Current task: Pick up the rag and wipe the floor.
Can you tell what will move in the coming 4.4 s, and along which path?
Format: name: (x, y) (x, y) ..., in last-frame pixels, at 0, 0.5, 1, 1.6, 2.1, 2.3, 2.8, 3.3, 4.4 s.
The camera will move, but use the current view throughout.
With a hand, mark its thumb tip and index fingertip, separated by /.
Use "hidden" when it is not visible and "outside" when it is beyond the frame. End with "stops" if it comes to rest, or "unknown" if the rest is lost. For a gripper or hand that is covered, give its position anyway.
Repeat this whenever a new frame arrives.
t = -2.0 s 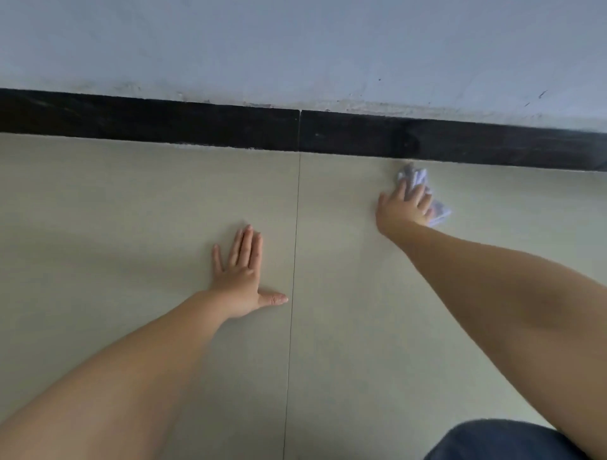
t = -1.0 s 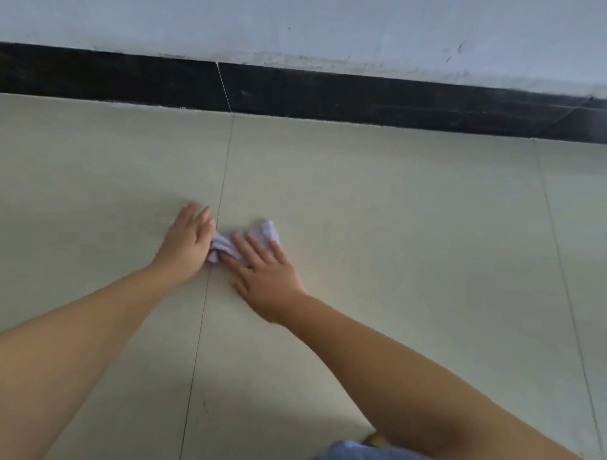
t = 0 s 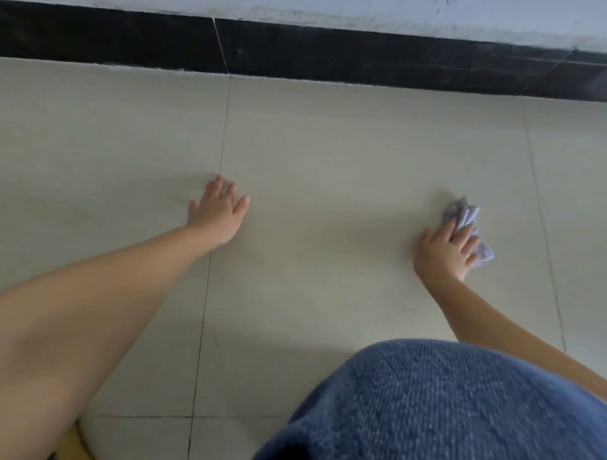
small pale purple rag: (468, 232) (322, 262) (358, 258) (528, 252) (603, 234) (505, 189) (568, 168) (422, 117) (518, 132)
left hand: (242, 198)/(230, 184) (288, 207)/(279, 182) (361, 214)/(354, 187) (380, 222)/(371, 195) (380, 234)/(363, 192) (384, 231)/(362, 189) (394, 234)/(360, 190) (386, 210)/(362, 162) (408, 210)/(371, 153)
right hand: (431, 235)/(454, 223) (318, 300)/(313, 276) (336, 283)/(337, 256) (492, 247)/(518, 235) (573, 229)/(591, 216) (477, 192)/(490, 171) (543, 167)/(559, 155) (412, 133)/(402, 114) (487, 128)/(503, 118)

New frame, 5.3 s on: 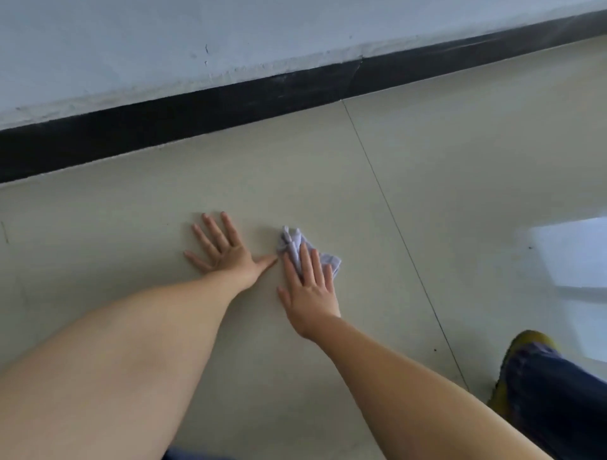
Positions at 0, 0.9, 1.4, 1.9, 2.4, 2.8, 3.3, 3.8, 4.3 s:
small pale purple rag: (306, 253) (385, 261) (351, 302) (459, 240) (549, 205) (401, 199) (455, 135) (471, 110) (359, 128)
left hand: (280, 252)/(220, 213) (336, 225)/(317, 200) (347, 229)/(329, 201) (375, 228)/(354, 206) (377, 222)/(352, 202) (369, 218)/(350, 202) (374, 213)/(350, 199) (376, 209)/(352, 195) (378, 206)/(354, 184)
right hand: (283, 283)/(288, 249) (381, 289)/(370, 264) (334, 343)/(330, 316) (432, 254)/(443, 231) (522, 212)/(536, 202) (405, 228)/(385, 206) (439, 145)/(440, 128) (453, 118)/(455, 103) (361, 148)/(344, 130)

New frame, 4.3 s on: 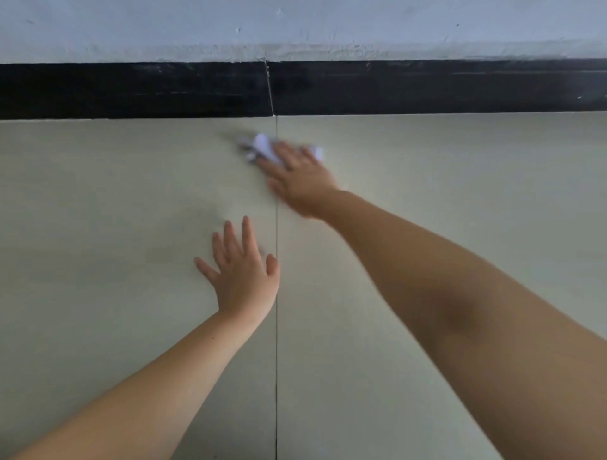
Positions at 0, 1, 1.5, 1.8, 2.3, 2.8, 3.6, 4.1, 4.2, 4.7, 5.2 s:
small pale purple rag: (278, 152) (585, 189) (443, 210) (546, 262) (523, 256) (289, 316) (313, 338) (583, 239) (458, 205) (573, 180) (580, 227)
left hand: (266, 253)/(240, 215) (328, 251)/(311, 214) (304, 237)/(294, 222) (309, 236)/(297, 222) (310, 253)/(304, 224) (307, 259)/(298, 234) (370, 262)/(357, 231) (430, 293)/(402, 220) (428, 296)/(392, 220) (430, 300)/(395, 223) (435, 303)/(397, 225)
right hand: (272, 175)/(261, 150) (552, 184)/(569, 172) (431, 232)/(427, 202) (502, 261)/(528, 241) (494, 276)/(503, 243) (268, 354)/(270, 313) (319, 390)/(304, 353) (536, 234)/(560, 220) (434, 227)/(433, 199) (533, 191)/(549, 171) (550, 242)/(557, 217)

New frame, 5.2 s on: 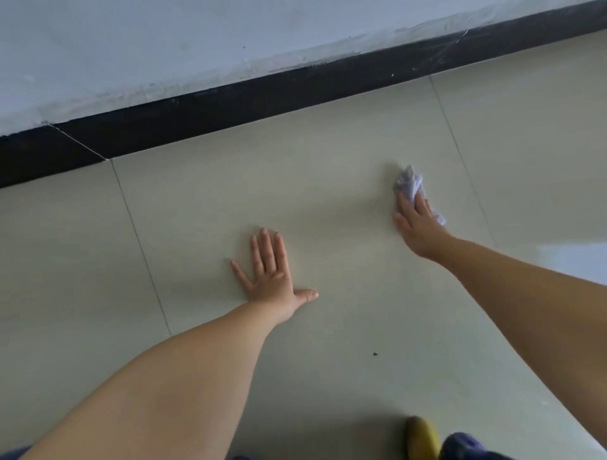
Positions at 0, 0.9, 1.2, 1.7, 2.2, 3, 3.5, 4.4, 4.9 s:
small pale purple rag: (414, 193) (298, 218) (375, 121) (351, 150) (525, 150) (456, 218) (574, 217) (577, 197) outside
left hand: (319, 292)/(273, 233) (345, 260)/(302, 242) (347, 257)/(304, 249) (337, 259)/(302, 250) (333, 267)/(302, 256) (348, 255)/(320, 243) (423, 234)/(398, 215) (453, 219)/(433, 198) (459, 214)/(439, 187)
right hand: (396, 211)/(401, 186) (305, 247)/(283, 227) (371, 145)/(357, 122) (339, 180)/(330, 151) (497, 158)/(506, 141) (437, 249)/(439, 220) (552, 231)/(559, 209) (556, 212)/(564, 192) (603, 174)/outside

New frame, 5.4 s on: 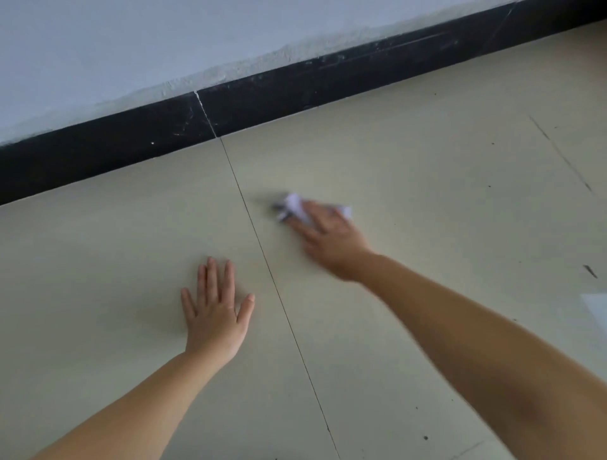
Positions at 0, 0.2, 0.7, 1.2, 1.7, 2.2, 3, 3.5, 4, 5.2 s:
small pale purple rag: (309, 211) (482, 199) (299, 168) (206, 196) (365, 124) (464, 173) (287, 303) (347, 280) (406, 273) hidden
left hand: (246, 290)/(220, 257) (255, 293)/(222, 258) (289, 262)/(237, 225) (302, 270)/(251, 237) (309, 270)/(248, 225) (308, 269)/(248, 223) (256, 266)/(247, 231) (205, 305)/(204, 279) (60, 355)/(61, 324) unknown
right hand: (307, 238)/(292, 212) (451, 201)/(467, 182) (295, 189)/(284, 168) (208, 223)/(191, 207) (345, 138)/(350, 118) (431, 183)/(446, 164) (285, 349)/(274, 320) (327, 310)/(330, 277) (383, 285)/(391, 254) unknown

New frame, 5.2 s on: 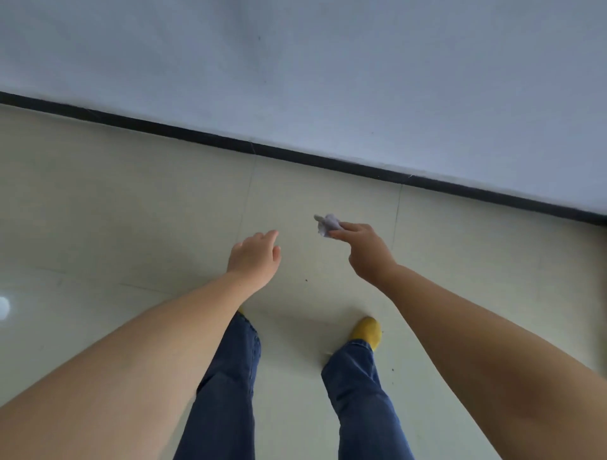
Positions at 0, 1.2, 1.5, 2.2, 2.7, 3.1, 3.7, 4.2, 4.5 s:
small pale purple rag: (328, 225) hidden hidden hidden hidden hidden outside outside outside

